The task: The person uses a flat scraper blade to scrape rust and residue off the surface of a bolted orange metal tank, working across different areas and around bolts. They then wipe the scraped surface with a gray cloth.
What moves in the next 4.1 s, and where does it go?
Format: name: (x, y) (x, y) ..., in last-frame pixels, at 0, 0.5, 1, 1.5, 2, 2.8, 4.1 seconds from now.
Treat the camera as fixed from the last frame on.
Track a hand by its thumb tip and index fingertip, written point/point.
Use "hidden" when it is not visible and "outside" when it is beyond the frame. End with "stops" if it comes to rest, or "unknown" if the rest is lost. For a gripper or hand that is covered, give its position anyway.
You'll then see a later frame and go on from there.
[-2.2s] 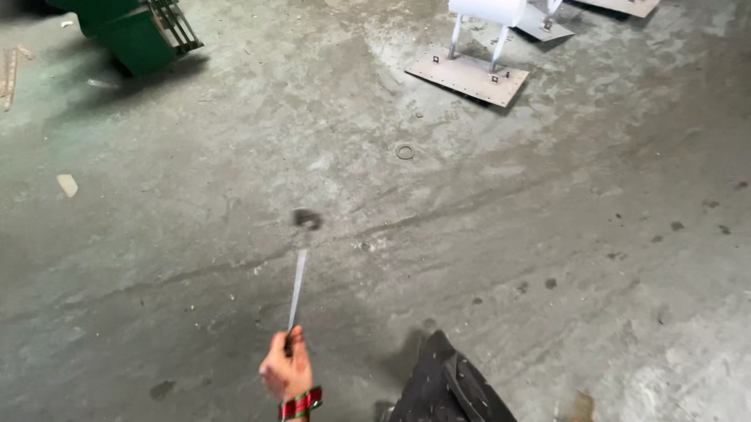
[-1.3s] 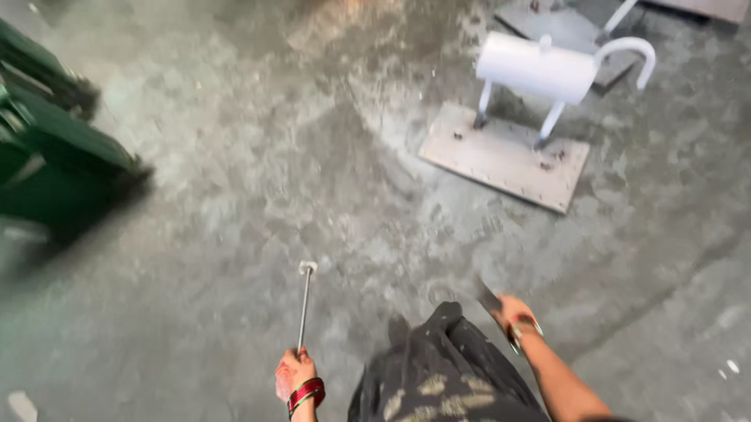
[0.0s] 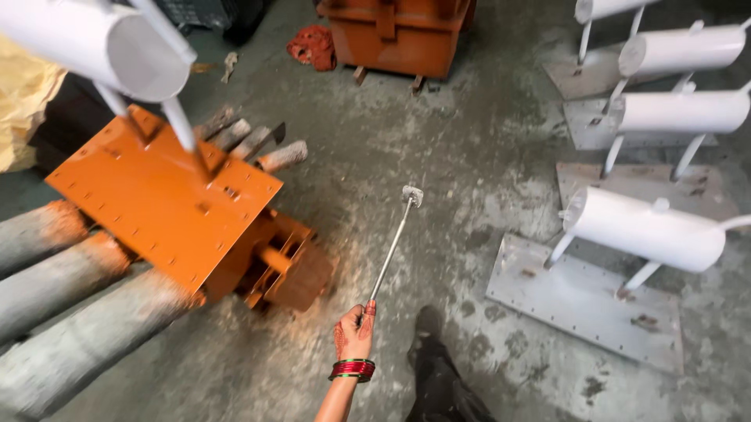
long metal rod scraper with flat head: (391, 252) (349, 137) outside outside outside stops
flat metal scraper blade: hidden (487, 184) (556, 101) outside outside outside outside
left hand: (368, 307)/(362, 328) (347, 172)/(344, 186) (390, 22)/(389, 30) outside outside (424, 0)/(410, 8) outside
right hand: (526, 400)/(544, 397) (479, 175)/(483, 180) (524, 86)/(527, 93) outside outside outside outside

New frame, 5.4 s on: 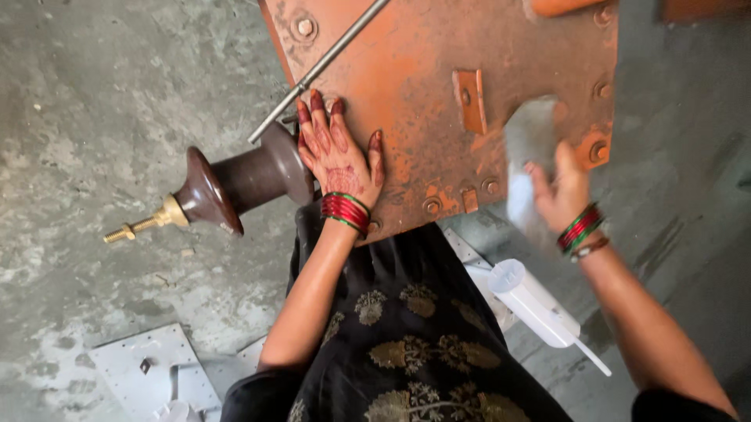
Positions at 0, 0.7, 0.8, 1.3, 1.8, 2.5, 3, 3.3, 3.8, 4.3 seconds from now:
flat metal scraper blade: (529, 170) (561, 177) (523, 204) (522, 208) (528, 156) (471, 183) (537, 160) (505, 136) (482, 158) (622, 108)
left hand: (377, 135)/(336, 100) (374, 130)/(333, 92) (374, 130)/(331, 93) (370, 131)/(327, 92) (371, 132)/(331, 93) (350, 134)/(327, 92) (343, 137)/(327, 91) (341, 138)/(324, 94) (335, 140)/(316, 96) (327, 141)/(309, 100)
right hand: (547, 146)/(567, 151) (541, 178)/(557, 166) (534, 186)/(556, 172) (536, 198)/(551, 180) (520, 156)/(538, 153) (487, 164)/(515, 143) (527, 160)/(538, 137) (511, 151)/(518, 138) (496, 153)/(496, 143) (618, 95)/(630, 83)

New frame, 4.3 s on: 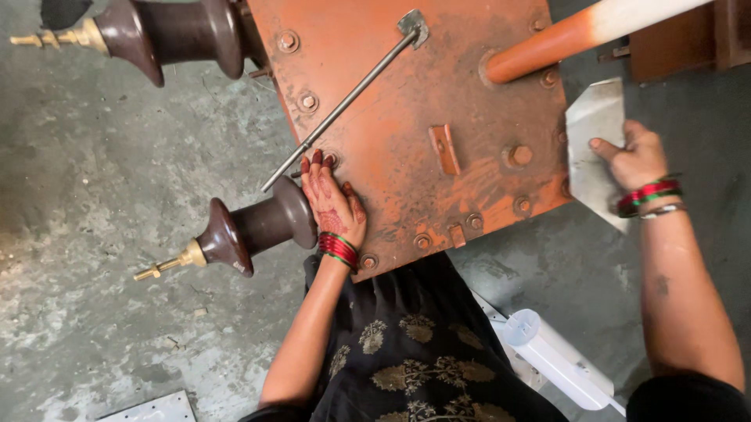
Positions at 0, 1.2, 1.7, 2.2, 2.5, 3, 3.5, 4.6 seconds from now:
flat metal scraper blade: (595, 150) (522, 174) (535, 196) (534, 191) (523, 160) (517, 151) (518, 101) (518, 141)
left hand: (343, 190)/(328, 158) (311, 187)/(298, 160) (323, 192)/(309, 163) (325, 191)/(309, 163) (320, 195)/(303, 168) (312, 197)/(298, 169) stops
right hand: (589, 139)/(598, 130) (525, 134)/(539, 111) (543, 164)/(561, 145) (538, 162)/(554, 151) (527, 135)/(544, 114) (512, 122)/(529, 90) (511, 85)/(518, 62) (520, 123)/(535, 101)

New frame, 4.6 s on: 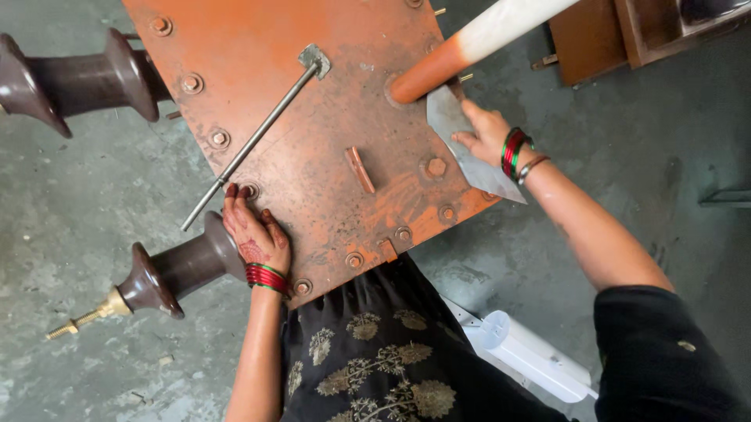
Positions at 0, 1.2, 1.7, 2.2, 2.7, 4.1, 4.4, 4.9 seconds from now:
flat metal scraper blade: (465, 143) hidden (475, 147) (468, 149) (492, 174) (493, 191) (459, 173) (486, 140)
left hand: (264, 215)/(245, 189) (207, 190)/(190, 161) (232, 182)/(211, 158) (280, 191)/(265, 166) (293, 197)/(279, 169) (288, 201)/(273, 174) (283, 199)/(267, 172) (303, 194)/(279, 168)

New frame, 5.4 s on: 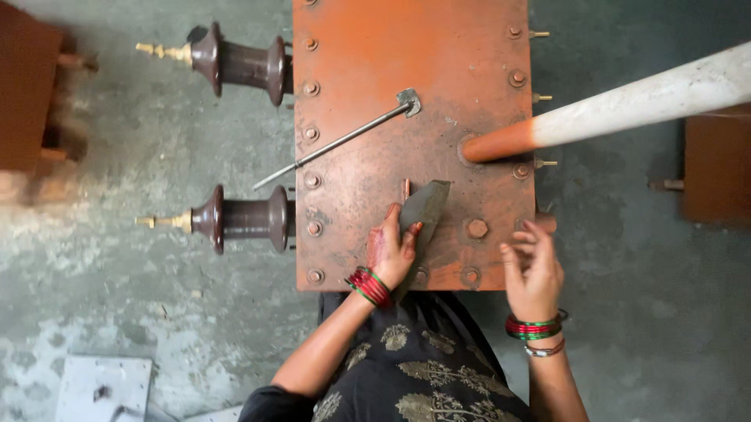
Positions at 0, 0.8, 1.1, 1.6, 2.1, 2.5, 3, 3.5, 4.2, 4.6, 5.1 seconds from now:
flat metal scraper blade: (418, 229) (423, 149) (423, 159) (420, 178) (411, 195) (420, 207) (403, 187) (403, 175) (379, 238) (390, 233) (417, 232)
left hand: (421, 229)/(413, 217) (418, 152)/(413, 151) (416, 165)/(407, 148) (415, 178)/(410, 184) (415, 197)/(399, 190) (406, 206)/(391, 196) (400, 185)/(393, 187) (404, 177)/(397, 179) (373, 240)/(352, 229) (393, 234)/(377, 235) (403, 239)/(386, 233)
right hand: (501, 246)/(522, 224) (504, 206)/(501, 195) (504, 225)/(501, 212) (547, 231)/(544, 220) (551, 236)/(550, 230) (550, 233)/(549, 228) (537, 230)/(538, 227) (540, 237)/(539, 236) (545, 236)/(546, 234) (535, 238)/(537, 236) (539, 233)/(541, 230)

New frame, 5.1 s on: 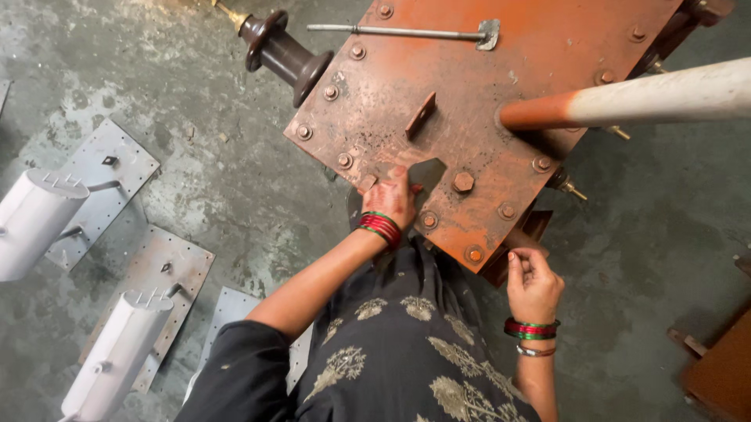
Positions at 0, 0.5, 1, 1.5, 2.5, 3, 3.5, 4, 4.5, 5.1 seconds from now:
flat metal scraper blade: (414, 188) (393, 174) (406, 167) (412, 198) (343, 126) (379, 143) (403, 108) (419, 96) (476, 121) (476, 102)
left hand: (399, 185)/(390, 170) (408, 174)/(396, 167) (409, 173)/(401, 155) (404, 193)/(392, 175) (339, 106)/(324, 98) (379, 125)/(378, 120) (406, 113)/(402, 103) (420, 115)/(416, 108) (483, 81)/(482, 87) (476, 109)/(476, 93)
right hand: (513, 254)/(516, 254) (518, 253)/(522, 254) (519, 253)/(522, 252) (530, 262)/(534, 263) (511, 242)/(515, 241) (518, 253)/(522, 256) (517, 242)/(551, 245) (530, 254)/(576, 267) (528, 253)/(569, 263) (518, 254)/(562, 263)

